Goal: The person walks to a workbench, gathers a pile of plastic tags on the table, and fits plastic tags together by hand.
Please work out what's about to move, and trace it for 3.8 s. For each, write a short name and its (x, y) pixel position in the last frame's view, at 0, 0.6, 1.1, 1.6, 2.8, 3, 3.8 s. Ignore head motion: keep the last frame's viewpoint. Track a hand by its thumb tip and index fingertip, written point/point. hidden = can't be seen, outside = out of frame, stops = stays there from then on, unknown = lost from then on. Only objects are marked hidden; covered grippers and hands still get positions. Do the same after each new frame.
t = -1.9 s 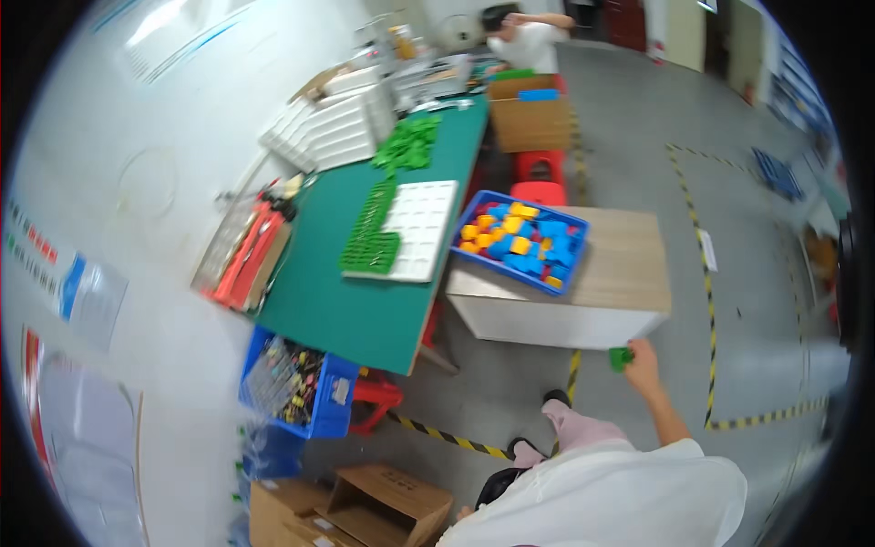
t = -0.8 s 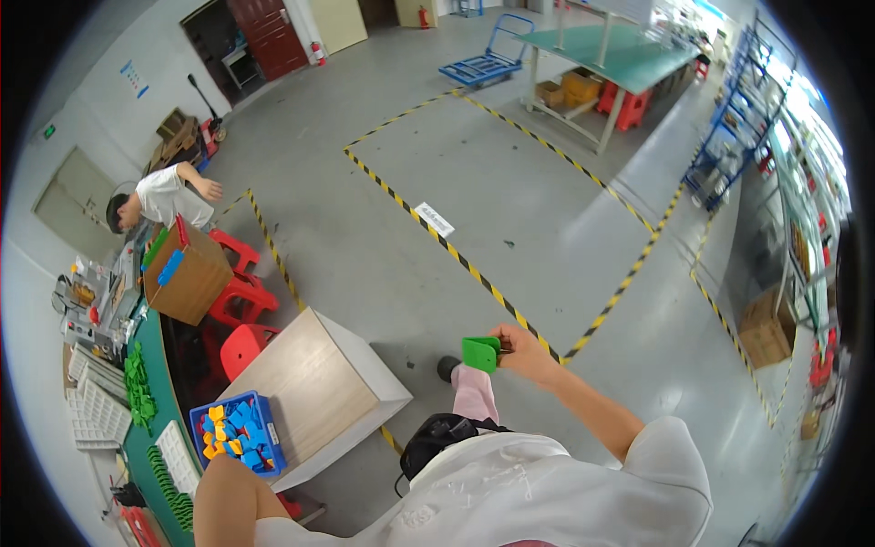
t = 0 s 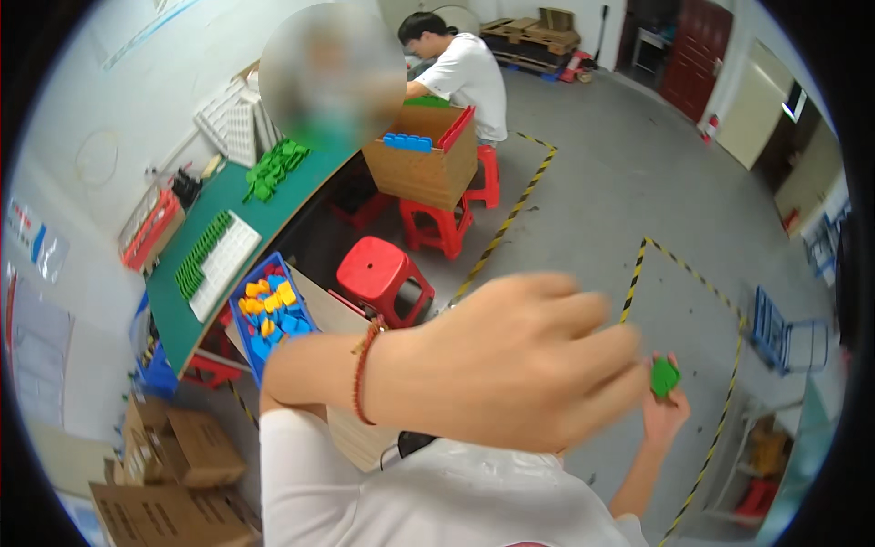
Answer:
green plastic tag: (663, 377) (476, 174) (444, 138) (403, 122) hidden hidden hidden
left hand: (581, 393)/(586, 368) (472, 71)/(453, 60) (354, 68)/(344, 67) (388, 140)/(382, 136) (325, 255)/(318, 255) (320, 273)/(322, 278) (327, 279)/(334, 284)
right hand: (671, 392)/(670, 357) (480, 164)/(466, 166) (438, 138)/(434, 139) (400, 119)/(397, 124) (293, 160)/(280, 156) (297, 162)/(282, 159) (299, 172)/(290, 167)

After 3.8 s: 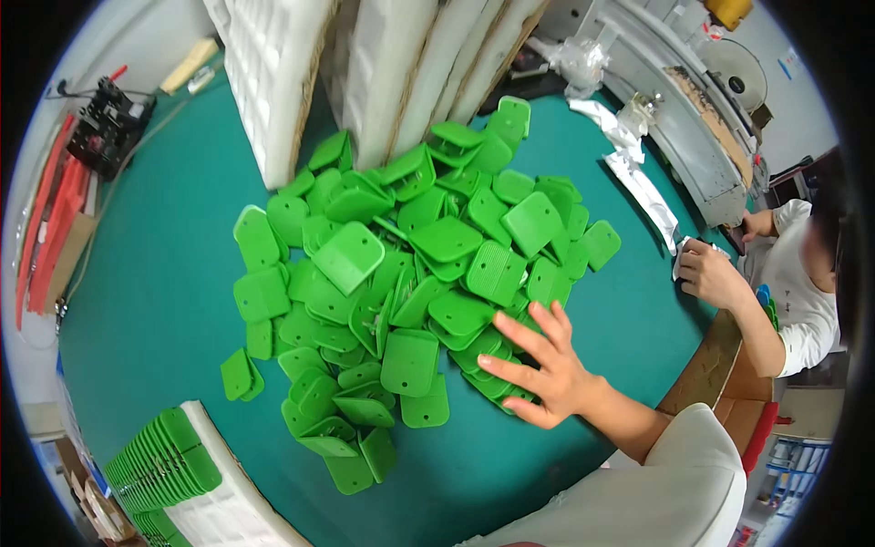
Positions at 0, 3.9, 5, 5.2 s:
left hand: (413, 472)/(419, 470) outside (565, 510)/(572, 501) (553, 501)/(555, 496)
right hand: (507, 401)/(481, 366) outside (484, 371)/(473, 372) (481, 370)/(478, 373)

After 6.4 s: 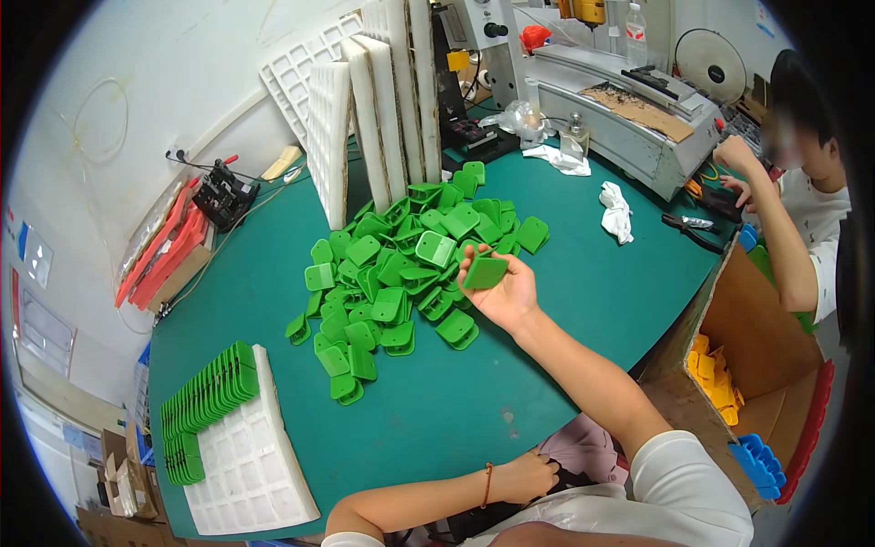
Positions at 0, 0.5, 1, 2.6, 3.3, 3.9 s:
pile of green plastic tags: (407, 267) (407, 267) (414, 277) (416, 288) (413, 276) (413, 276)
left hand: (538, 495)/(543, 484) (543, 464)/(547, 454) (379, 210)/(360, 199) (332, 263)/(327, 252) (424, 357)/(424, 344) (420, 364)/(409, 352)
right hand: (493, 255)/(483, 249) (446, 328)/(436, 337) (444, 182)/(455, 169) (471, 197)/(478, 189) (431, 300)/(421, 294) (417, 351)/(427, 343)

